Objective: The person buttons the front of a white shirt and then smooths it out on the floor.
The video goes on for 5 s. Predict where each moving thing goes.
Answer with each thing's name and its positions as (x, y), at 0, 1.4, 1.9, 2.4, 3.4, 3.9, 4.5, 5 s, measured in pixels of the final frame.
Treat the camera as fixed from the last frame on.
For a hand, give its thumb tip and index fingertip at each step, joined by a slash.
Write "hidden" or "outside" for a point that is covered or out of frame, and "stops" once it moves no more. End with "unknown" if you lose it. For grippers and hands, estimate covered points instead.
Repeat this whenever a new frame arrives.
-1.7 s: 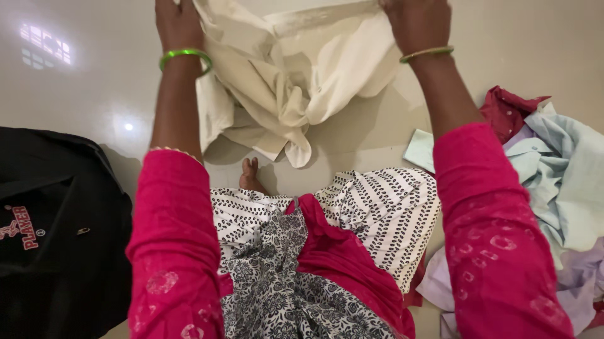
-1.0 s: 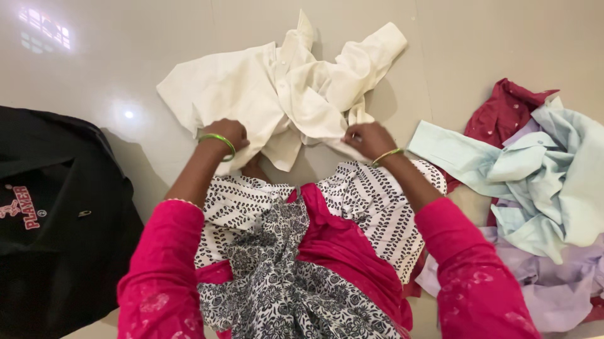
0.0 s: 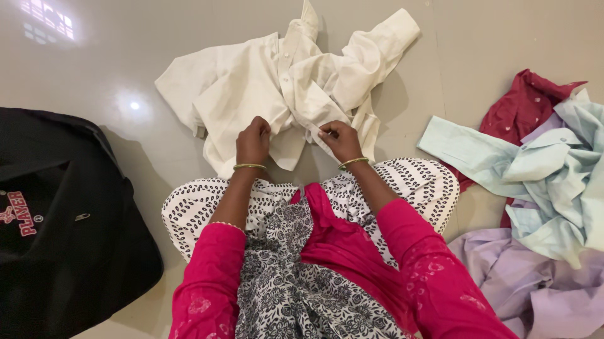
left hand: (265, 132)/(266, 128) (296, 139)/(293, 133) (303, 142)/(298, 137) (301, 143)/(297, 137) (301, 142)/(295, 139) stops
right hand: (320, 135)/(322, 131) (312, 140)/(312, 136) (308, 144)/(309, 140) (307, 146)/(308, 141) (308, 150)/(306, 141) (308, 145)/(306, 143) (307, 147)/(307, 143) (304, 150)/(305, 145)

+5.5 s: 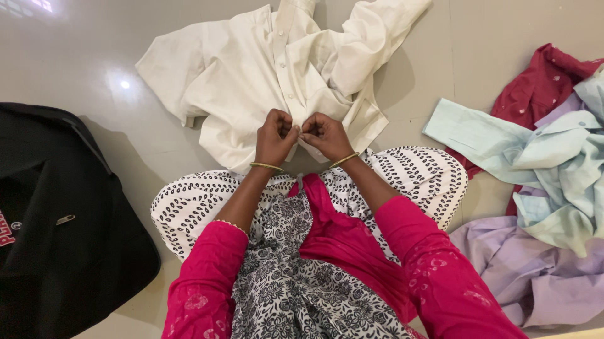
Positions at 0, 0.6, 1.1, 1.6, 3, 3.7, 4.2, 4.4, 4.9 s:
left hand: (297, 126)/(288, 121) (298, 124)/(286, 113) (294, 121)/(283, 114) (273, 109)/(272, 91) (255, 132)/(250, 126) (276, 140)/(269, 130) (287, 144)/(285, 138) (294, 145)/(289, 139) (295, 143)/(291, 137)
right hand: (302, 136)/(305, 130) (306, 128)/(307, 123) (309, 125)/(309, 121) (300, 141)/(304, 135) (307, 146)/(297, 141) (308, 139)/(306, 130) stops

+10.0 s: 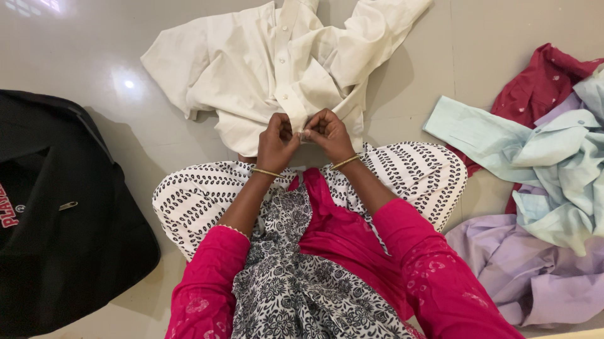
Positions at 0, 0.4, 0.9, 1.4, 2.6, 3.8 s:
left hand: (299, 134)/(288, 122) (298, 131)/(288, 120) (279, 105)/(278, 101) (270, 94)/(273, 81) (251, 108)/(246, 94) (259, 124)/(260, 118)
right hand: (307, 132)/(313, 125) (307, 130)/(315, 122) (324, 121)/(331, 109) (304, 150)/(293, 132) (319, 127)/(315, 108) (313, 125)/(312, 112)

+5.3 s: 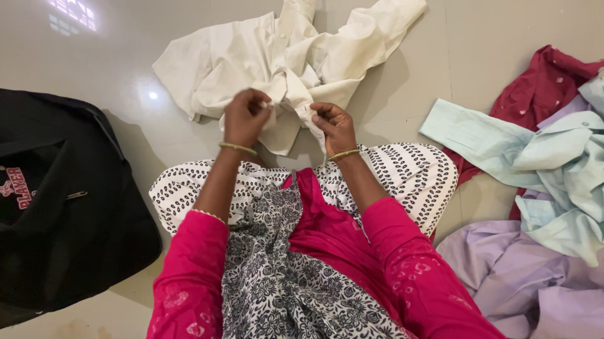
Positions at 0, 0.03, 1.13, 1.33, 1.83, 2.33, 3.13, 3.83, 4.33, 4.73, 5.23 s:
left hand: (269, 108)/(267, 102) (272, 113)/(270, 106) (280, 139)/(284, 130) (287, 139)/(285, 129) (290, 138)/(287, 130) (291, 140)/(287, 126) (293, 139)/(290, 130) (292, 135)/(287, 131) (292, 134)/(290, 131) (293, 134)/(288, 128) (292, 135)/(284, 127)
right hand: (313, 119)/(313, 107) (313, 119)/(313, 107) (318, 136)/(303, 118) (312, 138)/(299, 123) (305, 140)/(294, 133) (303, 143)/(292, 134) (300, 139)/(299, 129) (303, 137)/(303, 123) (302, 135)/(309, 124) (301, 138)/(308, 126) (299, 139)/(303, 129)

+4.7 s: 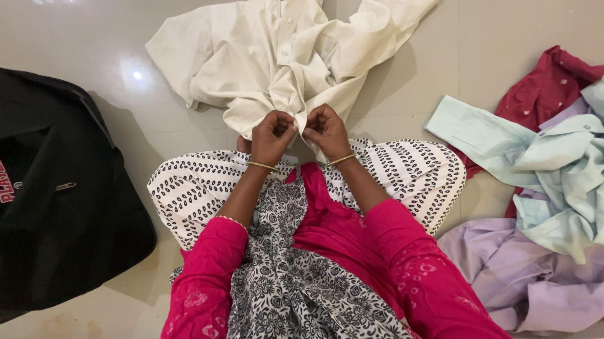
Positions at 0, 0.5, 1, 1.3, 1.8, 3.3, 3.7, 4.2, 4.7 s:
white button-up shirt: (287, 58) (288, 57) (288, 58) (288, 57) (288, 58) (285, 53) (283, 57) (282, 68) (282, 81)
left hand: (295, 127)/(291, 121) (294, 128)/(286, 119) (296, 128)/(287, 118) (302, 131)/(290, 119) (296, 126)/(286, 115) (277, 81)/(268, 74) (271, 126)/(275, 102) (249, 94)/(250, 87) (271, 125)/(275, 123)
right hand: (303, 131)/(311, 119) (301, 132)/(306, 121) (301, 134)/(308, 120) (300, 132)/(307, 120) (302, 129)/(309, 115) (301, 144)/(292, 126) (304, 151)/(292, 128) (306, 152)/(297, 134) (321, 151)/(324, 143)

